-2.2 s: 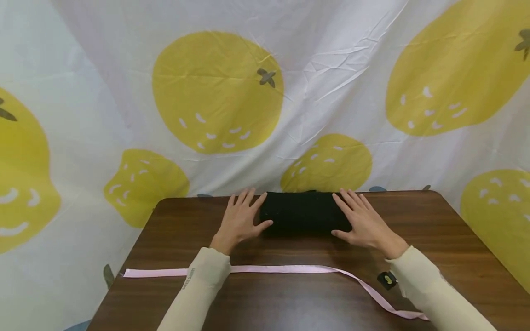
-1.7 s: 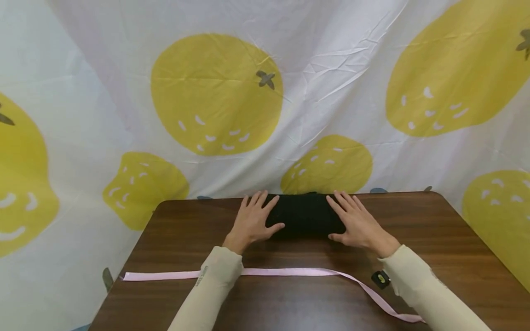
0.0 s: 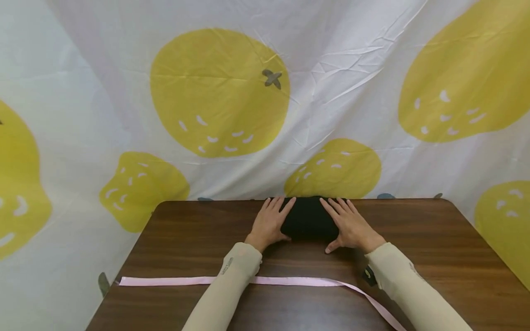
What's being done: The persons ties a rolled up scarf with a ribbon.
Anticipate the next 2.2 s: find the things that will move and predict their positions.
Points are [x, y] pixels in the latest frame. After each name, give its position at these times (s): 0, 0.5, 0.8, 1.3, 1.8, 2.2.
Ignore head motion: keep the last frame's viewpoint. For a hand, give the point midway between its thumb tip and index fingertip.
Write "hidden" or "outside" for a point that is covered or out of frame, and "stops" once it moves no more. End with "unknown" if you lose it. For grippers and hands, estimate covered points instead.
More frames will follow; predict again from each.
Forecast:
right hand: [324, 222] [324, 217] [326, 214] stops

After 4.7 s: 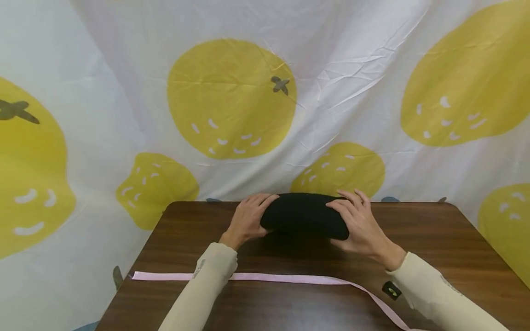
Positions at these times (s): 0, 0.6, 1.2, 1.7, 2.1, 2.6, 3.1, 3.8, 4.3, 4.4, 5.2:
rolled black scarf: [303, 213] [301, 220] [302, 225] [303, 232] [303, 241] [304, 249] [303, 259] [306, 267] [304, 272] stops
left hand: [278, 209] [277, 209] [280, 210] [289, 213] [296, 219] [299, 228] [296, 238] [295, 236] [293, 242] [294, 244] [295, 248]
right hand: [329, 218] [319, 230] [318, 237] [314, 253] [308, 266] [302, 278] [294, 289] [292, 289] [282, 305] stops

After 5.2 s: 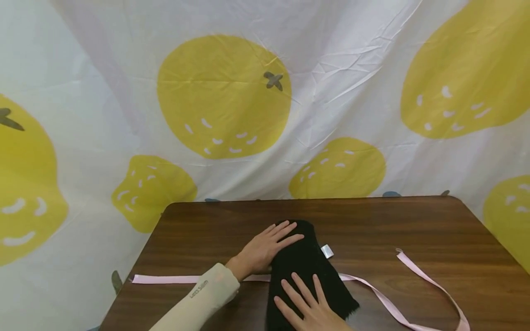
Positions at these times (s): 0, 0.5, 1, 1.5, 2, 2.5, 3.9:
left hand: [294, 248] [294, 246] [287, 242] [268, 240] [262, 259] [260, 267] [257, 268]
right hand: [281, 311] [285, 313] [294, 301] [321, 259] [342, 251] [342, 265] [350, 267]

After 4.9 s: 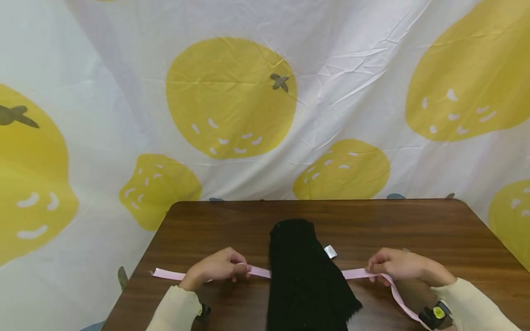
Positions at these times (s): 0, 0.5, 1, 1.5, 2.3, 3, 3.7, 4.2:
pink ribbon: [263, 272] [263, 268] [264, 265] [265, 262] [268, 260] [274, 257] [277, 257] [279, 256]
left hand: [253, 266] [256, 259] [258, 253] [262, 250] [268, 247] [279, 243] [286, 242] [290, 242]
right hand: [368, 269] [368, 265] [364, 263] [353, 254] [341, 250] [327, 246] [317, 242] [311, 240]

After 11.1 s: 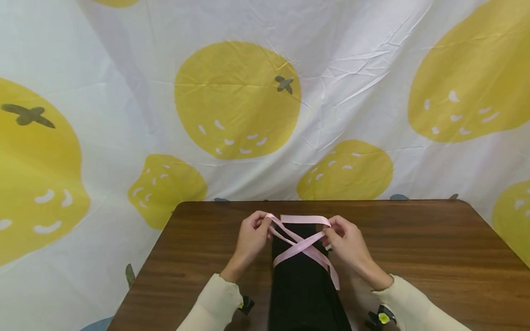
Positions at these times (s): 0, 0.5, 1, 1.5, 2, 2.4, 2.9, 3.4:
left hand: [276, 215] [262, 212] [246, 212] [233, 214] [218, 221] [209, 227] [199, 231] [193, 235]
right hand: [323, 225] [332, 223] [341, 224] [350, 226] [358, 230] [364, 233] [373, 238] [375, 242]

